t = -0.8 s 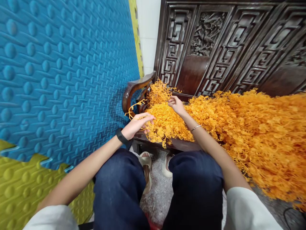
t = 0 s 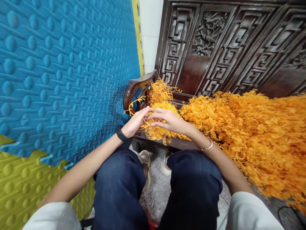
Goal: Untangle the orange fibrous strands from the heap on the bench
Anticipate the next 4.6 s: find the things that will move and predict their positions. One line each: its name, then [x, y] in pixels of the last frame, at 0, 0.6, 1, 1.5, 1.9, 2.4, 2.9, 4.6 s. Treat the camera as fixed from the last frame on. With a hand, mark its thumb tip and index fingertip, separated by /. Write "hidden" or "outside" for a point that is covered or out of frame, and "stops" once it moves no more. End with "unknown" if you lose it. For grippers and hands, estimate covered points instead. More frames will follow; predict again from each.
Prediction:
orange branching strand sprig: [134, 109] [140, 110] [145, 111] [145, 108] [145, 104] [138, 105] [136, 103] hidden
left hand: [152, 107]/[157, 113] [159, 132]/[156, 118] [161, 126]/[158, 121] [162, 118]/[158, 120] [161, 111]/[155, 116] [156, 113]/[156, 118] [154, 111]/[156, 111] unknown
right hand: [150, 125]/[147, 122] [152, 126]/[147, 124] [155, 121]/[158, 120] [157, 111]/[158, 110] [156, 105]/[159, 104] [169, 101]/[173, 101] [164, 101]/[165, 100] unknown

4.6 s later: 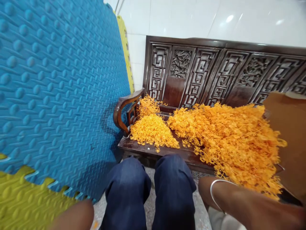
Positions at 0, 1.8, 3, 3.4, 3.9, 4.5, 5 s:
orange branching strand sprig: hidden [140, 104] [147, 103] [150, 111] [147, 104] [146, 118] [148, 116]

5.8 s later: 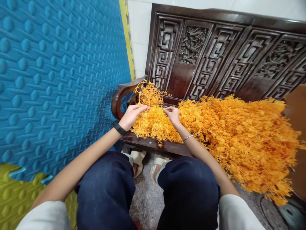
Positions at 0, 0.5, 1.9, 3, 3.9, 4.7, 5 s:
orange branching strand sprig: [142, 96] [137, 98] [138, 104] [127, 90] [147, 109] [138, 115] [136, 111]
left hand: [149, 105]/[149, 110] [147, 106]/[143, 111] [149, 115]/[146, 122] [146, 115]/[141, 102] [152, 116]/[150, 121] [147, 111]/[143, 118] [143, 109]/[140, 114]
right hand: [164, 109]/[164, 111] [156, 104]/[157, 106] [174, 102]/[176, 102] [149, 115]/[146, 108] [149, 110]/[153, 112] [167, 101]/[168, 103] [159, 110]/[160, 111]

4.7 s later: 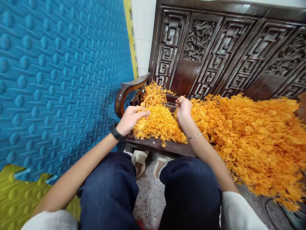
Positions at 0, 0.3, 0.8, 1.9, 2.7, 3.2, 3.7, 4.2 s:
orange branching strand sprig: [142, 115] [140, 111] [140, 101] [145, 99] [146, 109] [143, 106] [143, 110] [144, 110]
left hand: [152, 111]/[147, 118] [147, 108]/[145, 114] [149, 112]/[146, 109] [153, 107]/[150, 107] [156, 110]/[153, 113] [151, 113]/[150, 111] [151, 112]/[149, 113] [152, 113]/[149, 114]
right hand: [172, 100]/[172, 103] [163, 109]/[164, 110] [160, 106]/[158, 105] [152, 102]/[152, 104] [163, 104]/[164, 105] [161, 111]/[161, 109] [163, 112]/[159, 110] [154, 117]/[150, 108]

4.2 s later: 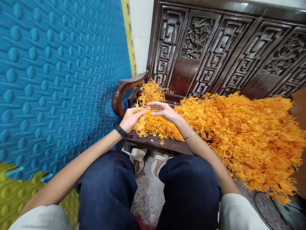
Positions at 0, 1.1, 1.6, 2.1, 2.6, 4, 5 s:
orange branching strand sprig: [142, 107] [143, 102] [141, 110] [139, 107] [142, 103] [133, 101] [128, 98]
left hand: [150, 110]/[147, 112] [151, 106]/[147, 111] [151, 115]/[147, 114] [149, 113]/[144, 114] [155, 121]/[149, 110] [142, 110]/[142, 113] [138, 109]/[136, 106]
right hand: [152, 115]/[148, 105] [150, 97]/[152, 98] [160, 105]/[161, 104] [157, 103]/[155, 102] [145, 118]/[146, 113] [167, 109]/[169, 108] [138, 109]/[136, 107]

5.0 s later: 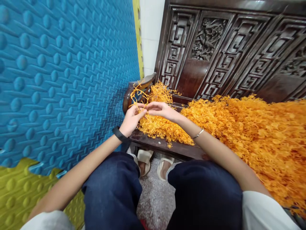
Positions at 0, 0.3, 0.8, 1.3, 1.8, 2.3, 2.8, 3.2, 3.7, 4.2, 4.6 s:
orange branching strand sprig: [138, 100] [141, 101] [152, 113] [153, 107] [149, 103] [149, 107] [143, 104] [157, 109] [157, 115] [150, 116] [147, 99]
left hand: [148, 111]/[146, 107] [156, 114]/[146, 110] [156, 117]/[155, 121] [155, 111]/[154, 115] [153, 108]/[153, 113] [152, 105]/[153, 110] [149, 103]/[146, 107] [164, 118]/[160, 113] [162, 116]/[160, 118] [155, 111]/[153, 113] [154, 108]/[150, 105]
right hand: [149, 111]/[145, 109] [151, 115]/[153, 113] [156, 111]/[160, 111] [158, 107]/[158, 105] [171, 100]/[172, 102] [169, 108]/[166, 103] [154, 124]/[154, 120] [160, 111]/[162, 111] [160, 113]/[160, 111] [172, 112]/[173, 111] [166, 112]/[164, 106]

